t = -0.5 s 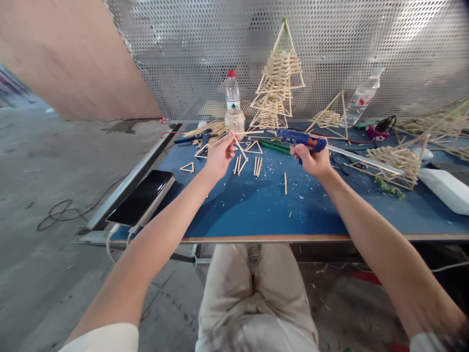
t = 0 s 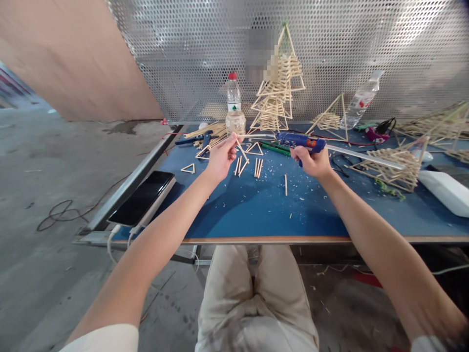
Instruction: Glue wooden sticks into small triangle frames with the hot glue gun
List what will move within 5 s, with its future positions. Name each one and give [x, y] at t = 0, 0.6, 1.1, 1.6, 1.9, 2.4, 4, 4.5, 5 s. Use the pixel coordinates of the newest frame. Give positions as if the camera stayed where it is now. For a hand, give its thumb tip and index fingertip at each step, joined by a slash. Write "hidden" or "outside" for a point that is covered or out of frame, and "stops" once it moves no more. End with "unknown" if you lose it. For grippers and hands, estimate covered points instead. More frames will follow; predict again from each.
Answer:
blue hot glue gun: [303, 143] [303, 142] [304, 142] [290, 154] [275, 166] [274, 166] [313, 141] [311, 155] [311, 155]
single short wooden stick: [286, 185] [286, 185] [286, 185] [286, 185] [286, 185] [286, 185] [286, 185] [284, 186] [275, 152]
left hand: [238, 133]/[240, 139] [238, 133]/[241, 139] [238, 133]/[240, 139] [230, 129]/[232, 136] [229, 130]/[232, 136] [229, 131]/[230, 131] [233, 131]/[233, 132] [232, 131]/[232, 133] [236, 131]/[235, 137]
right hand: [293, 146]/[297, 159] [292, 144]/[297, 159] [293, 145]/[298, 159] [278, 163]/[293, 166] [267, 174]/[284, 171] [266, 174]/[284, 170] [305, 151]/[323, 142] [287, 186]/[286, 186] [269, 153]/[272, 155]

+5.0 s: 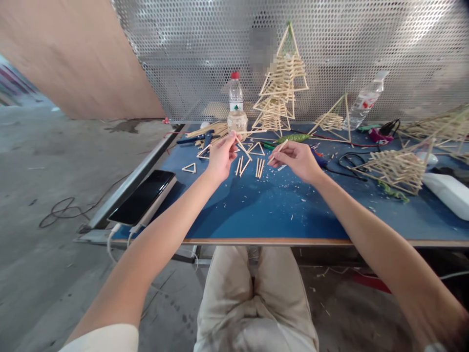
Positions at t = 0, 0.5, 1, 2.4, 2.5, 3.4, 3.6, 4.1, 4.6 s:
glued wooden stick frame: [248, 141] [252, 144] [254, 146] [257, 148] [257, 148] [265, 175] [265, 178] [264, 179] [269, 160]
single short wooden stick: [278, 153] [269, 155] [271, 154] [271, 154] [271, 154] [279, 173] [279, 177] [278, 177] [284, 161]
left hand: [237, 131]/[237, 137] [243, 131]/[245, 139] [244, 133]/[246, 140] [246, 134]/[248, 141] [246, 133]/[248, 141] [271, 162]/[269, 166] [270, 163]/[270, 166] [269, 168]/[266, 157] [252, 138]/[254, 145]
right hand: [271, 153]/[274, 155] [261, 159]/[264, 156] [263, 157]/[267, 158] [263, 157]/[265, 157] [262, 157]/[265, 156] [267, 167]/[268, 159] [268, 167]/[267, 158] [265, 168]/[262, 157] [276, 146]/[278, 147]

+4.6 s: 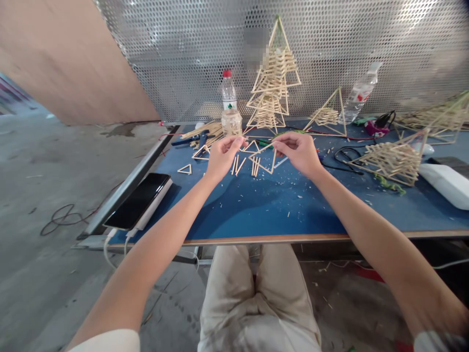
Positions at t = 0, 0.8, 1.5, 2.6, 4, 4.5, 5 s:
glued wooden stick frame: [264, 157] [262, 150] [260, 148] [265, 142] stops
single short wooden stick: [274, 158] [271, 154] [269, 154] [272, 149] [269, 145] [267, 148] [267, 148]
left hand: [245, 136]/[248, 143] [252, 147]/[250, 144] [250, 145]/[249, 143] [239, 133]/[241, 140] [248, 142]/[248, 147] [256, 154]/[255, 156] [255, 154]/[254, 157]
right hand: [270, 144]/[272, 145] [275, 141]/[276, 143] [273, 141]/[276, 143] [279, 134]/[282, 137] [280, 132]/[282, 136] [276, 137]/[279, 138] [276, 138]/[279, 139]

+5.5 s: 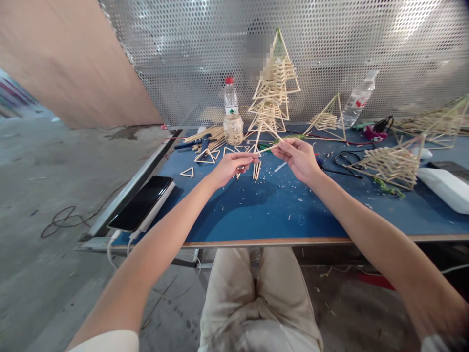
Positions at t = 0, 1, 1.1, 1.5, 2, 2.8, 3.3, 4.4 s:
glued wooden stick frame: [264, 138] [260, 139] [260, 141] [261, 149] [263, 163] stops
single short wooden stick: [267, 149] [261, 149] [259, 151] [257, 158] [258, 168] stops
left hand: [255, 160]/[259, 158] [250, 149]/[250, 151] [249, 148]/[248, 148] [249, 149]/[248, 152] [253, 158]/[250, 161] [251, 157]/[251, 161] [251, 156]/[249, 163] [248, 159]/[245, 161]
right hand: [278, 141]/[281, 144] [269, 149]/[273, 151] [267, 153]/[271, 155] [264, 162]/[268, 159] [275, 154]/[273, 154] [274, 155]/[275, 161] [274, 156]/[276, 163] [267, 170]/[269, 170]

